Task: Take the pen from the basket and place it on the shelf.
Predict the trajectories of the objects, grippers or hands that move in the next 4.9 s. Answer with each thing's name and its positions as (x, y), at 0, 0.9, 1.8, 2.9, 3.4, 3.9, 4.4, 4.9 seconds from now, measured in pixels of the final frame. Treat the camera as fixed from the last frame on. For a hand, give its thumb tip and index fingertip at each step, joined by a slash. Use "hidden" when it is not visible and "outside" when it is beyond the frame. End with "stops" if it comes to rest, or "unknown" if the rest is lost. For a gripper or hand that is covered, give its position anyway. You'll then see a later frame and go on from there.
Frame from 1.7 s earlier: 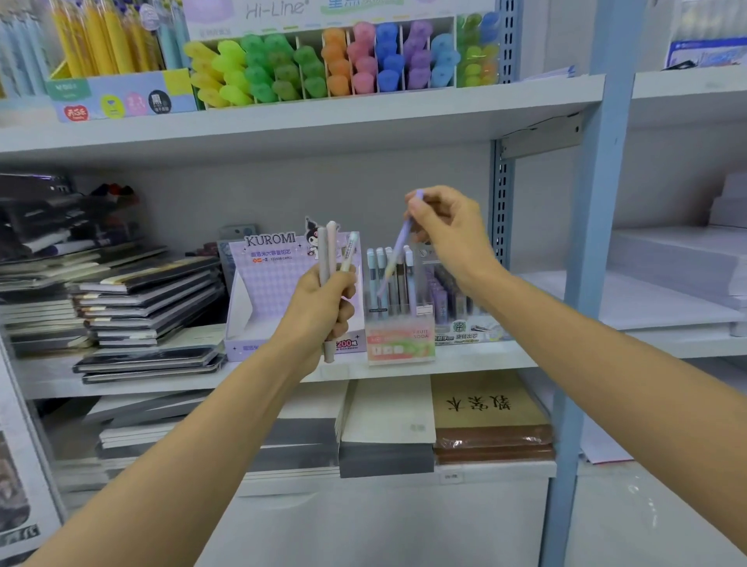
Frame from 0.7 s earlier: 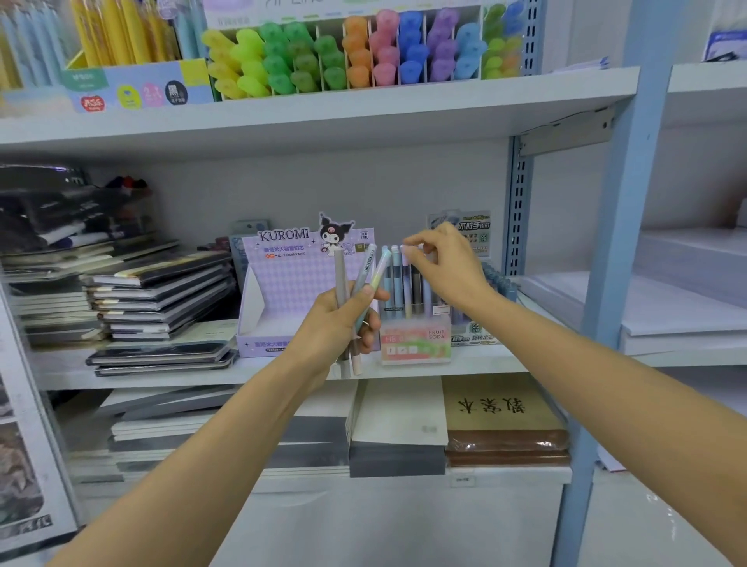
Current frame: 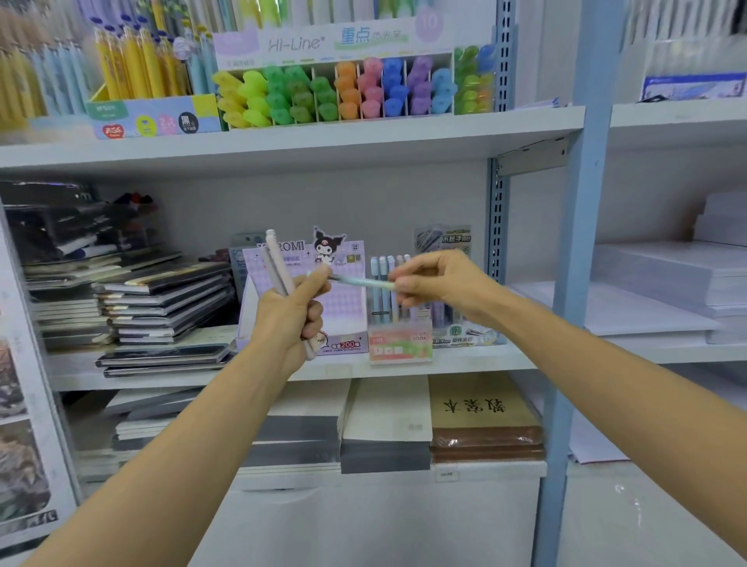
blue-green gradient pen: (371, 283) (411, 259) (401, 291) hidden hidden hidden (410, 291) hidden
pale pink pen: (291, 292) (342, 293) (355, 306) (363, 289) (401, 278) (417, 293) stops
light gray pen: hidden hidden (351, 294) (308, 269) (366, 264) (377, 278) (372, 285) (379, 273)
gray pen: (284, 292) (332, 299) (338, 313) (304, 290) (352, 278) (365, 288) (357, 292) (344, 290)
left hand: (329, 270)/(333, 279) (342, 274)/(364, 289) (356, 285)/(375, 297) (348, 269)/(347, 271) (386, 267)/(388, 275) (371, 276)/(384, 291) (370, 283)/(380, 293) (348, 273)/(367, 291)
right hand: (399, 286)/(389, 279) (429, 216)/(424, 216) (399, 264)/(400, 261) (380, 310)/(385, 308) (413, 229)/(410, 233) (425, 253)/(425, 255) (411, 265)/(412, 263) (409, 239)/(404, 239)

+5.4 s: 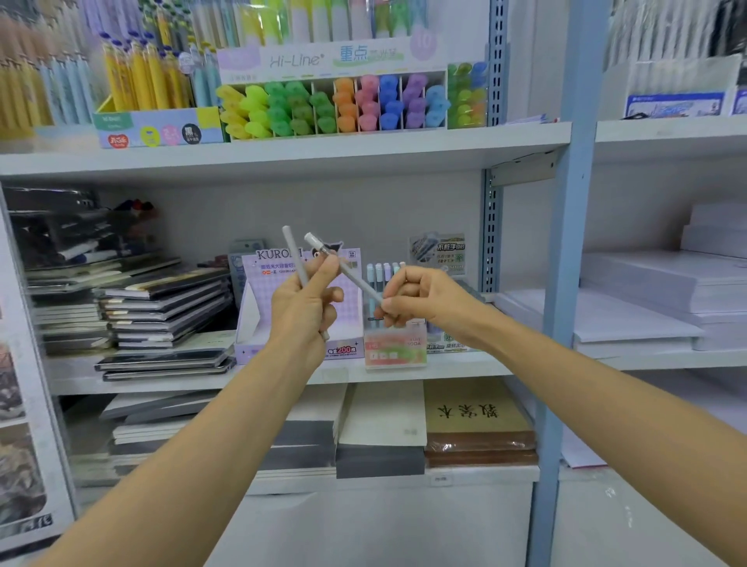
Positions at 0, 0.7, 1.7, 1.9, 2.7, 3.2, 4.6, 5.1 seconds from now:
light gray pen: (354, 276) (404, 274) (398, 302) (398, 302) hidden hidden hidden hidden
gray pen: (305, 278) (346, 290) (368, 296) (377, 295) (382, 306) (399, 294) hidden hidden
left hand: (338, 261)/(340, 260) (341, 288)/(367, 289) (365, 308)/(372, 303) (369, 309)/(371, 301) (379, 282)/(358, 266) (380, 359)/(381, 308) outside outside
right hand: (384, 306)/(386, 300) (422, 234)/(421, 238) (397, 255)/(392, 244) (397, 273)/(388, 269) (370, 270)/(362, 263) (410, 265)/(410, 263) outside outside

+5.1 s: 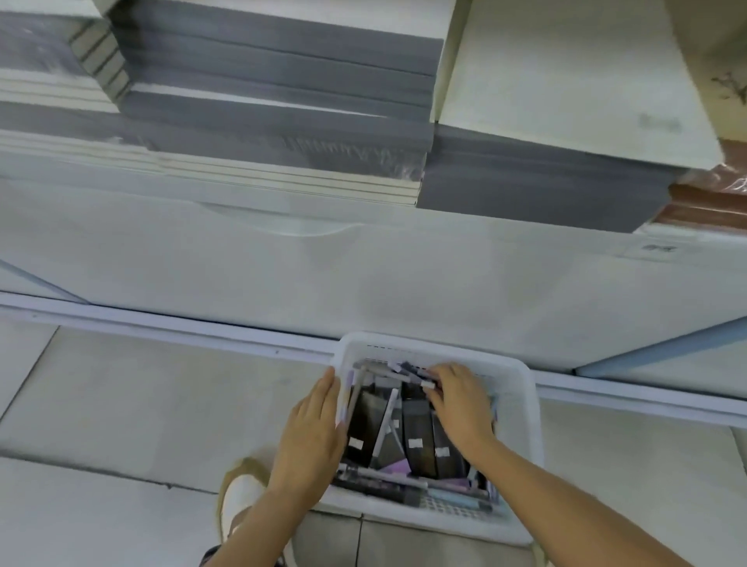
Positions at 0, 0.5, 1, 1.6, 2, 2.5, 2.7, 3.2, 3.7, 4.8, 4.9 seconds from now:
warm gray pen: hidden hidden hidden hidden hidden hidden hidden (359, 373) (396, 335) hidden hidden
purple-yellow gradient pen: hidden (347, 399) (347, 399) (345, 409) (343, 415) (341, 421) (341, 416) (351, 403) hidden hidden hidden
light gray pen: (385, 423) (385, 423) (385, 423) (383, 428) (365, 410) hidden hidden hidden hidden hidden hidden
lavender pen: (418, 376) (424, 377) (390, 398) (333, 409) (338, 403) (304, 399) (306, 397) (331, 387) (260, 346) hidden hidden
left hand: (346, 414)/(335, 369) (346, 411)/(337, 370) (344, 414)/(341, 377) (329, 374)/(340, 387) (371, 401)/(366, 396) (317, 391)/(325, 404) (318, 386)/(326, 401) (373, 381)/(361, 412) (294, 283)/(286, 338) unknown
right hand: (427, 383)/(428, 370) (427, 380)/(427, 383) (400, 409)/(397, 391) (395, 388)/(396, 380) (372, 371)/(371, 382) (340, 377)/(349, 383) (341, 372)/(348, 382) (362, 343)/(361, 347) (458, 352)/(446, 330) unknown

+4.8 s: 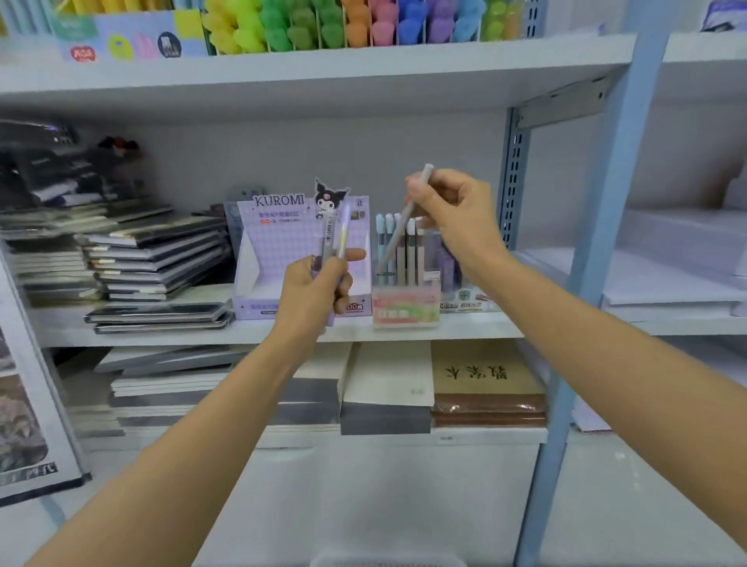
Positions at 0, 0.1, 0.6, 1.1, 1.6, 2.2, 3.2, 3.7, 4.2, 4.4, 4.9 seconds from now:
warm gray pen: (404, 219) (402, 209) (386, 249) (379, 253) hidden hidden hidden hidden hidden hidden hidden
purple-yellow gradient pen: (341, 251) (337, 245) (347, 249) (356, 248) (355, 225) (397, 222) (390, 252) (392, 249) hidden hidden hidden
light gray pen: hidden hidden hidden hidden hidden hidden (345, 260) (375, 231) (382, 256) (385, 262) (384, 246)
dark gray pen: (326, 257) (321, 250) (322, 250) (321, 250) (292, 233) (335, 230) (339, 256) (327, 251) (327, 234) (342, 237) (322, 243)
lavender pen: hidden hidden hidden hidden (303, 280) hidden (329, 283) (316, 283) (319, 266) (332, 254) (316, 276)
left hand: (340, 260)/(361, 255) (338, 252)/(355, 246) (354, 247)/(345, 250) (357, 254)/(350, 253) (335, 222)/(332, 224) (350, 217)/(369, 228) (358, 241)/(375, 251) (351, 239)/(362, 254) (366, 235)/(363, 239) (379, 242)/(377, 240) (330, 238)/(349, 235)
right hand: (412, 184)/(407, 192) (412, 178)/(409, 181) (384, 225)/(390, 213) (384, 197)/(379, 204) (388, 235)/(386, 239) (408, 171)/(401, 173) (391, 222)/(391, 218) (416, 196)/(412, 199) (390, 222)/(380, 234) (363, 218)/(357, 224) (392, 205)/(387, 213)

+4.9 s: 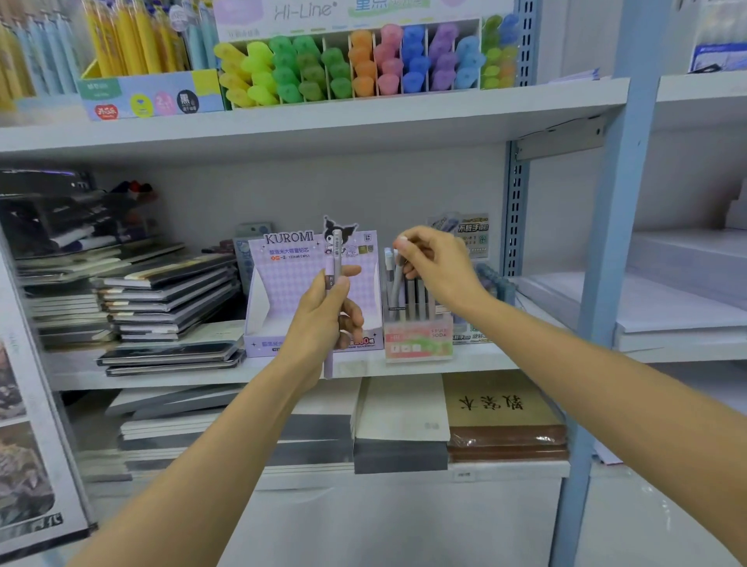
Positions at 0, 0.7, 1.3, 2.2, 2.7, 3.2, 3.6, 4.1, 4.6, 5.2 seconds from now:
dark gray pen: (336, 283) (358, 295) (383, 283) (426, 248) (402, 284) stops
lavender pen: (329, 313) (346, 326) (312, 313) (356, 301) (361, 304) (377, 294) (438, 248) (416, 281) (420, 282) (413, 290)
left hand: (342, 275)/(361, 272) (362, 296)/(382, 301) (342, 272)/(344, 275) (358, 285)/(379, 294) (368, 288)/(373, 297) (378, 285)/(392, 294) (402, 331)/(405, 290) (400, 346)/(403, 296) (399, 348)/(403, 296) (389, 367)/(390, 332)
right hand: (401, 241)/(396, 247) (386, 241)/(383, 241) (416, 290)/(407, 287) (443, 205)/(435, 207) (404, 252)/(401, 255) (396, 242)/(387, 242) (456, 215)/(448, 224) (419, 248)/(417, 258) (423, 250)/(422, 257) (439, 332)/(440, 338)

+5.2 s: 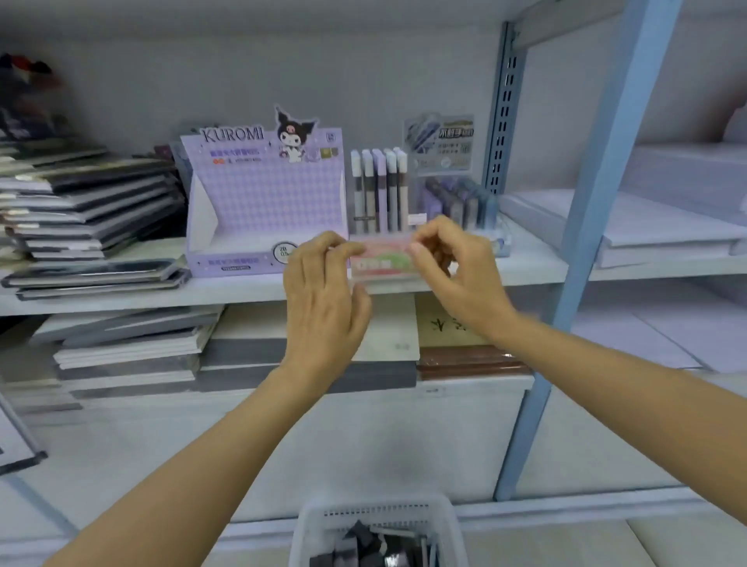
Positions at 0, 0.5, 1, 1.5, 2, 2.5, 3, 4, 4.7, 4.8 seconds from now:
light blue pen: hidden outside outside (382, 528) (353, 550) (353, 533) (338, 554) (331, 519) (305, 397) (307, 374)
pale pink pen: hidden hidden hidden (388, 553) (352, 546) (348, 535) (331, 554) (327, 528) (313, 424) (315, 404)
blue-green gradient pen: hidden (398, 528) (398, 528) (398, 528) (393, 530) (366, 548) outside (333, 559) (304, 444) (305, 421)
light blue pen: hidden hidden hidden outside outside outside outside (359, 541) (313, 427) (315, 410)
warm gray pen: hidden hidden hidden outside outside outside outside (364, 528) (361, 410) (356, 392)
left hand: (354, 284)/(354, 244) (410, 560)/(414, 560) (434, 563)/(426, 566) (387, 517)/(389, 523) (362, 532)/(366, 550) (367, 520)/(371, 534) (342, 541)/outside (341, 507)/(348, 521) (336, 391)/(335, 400) (340, 369)/(339, 381)
right hand: (411, 242)/(412, 250) (442, 531)/(445, 500) (450, 550)/(451, 515) (422, 518)/(418, 512) (430, 552)/(419, 537) (382, 558)/(382, 556) outside (360, 535)/(349, 549) (361, 410)/(355, 423) (356, 394)/(350, 408)

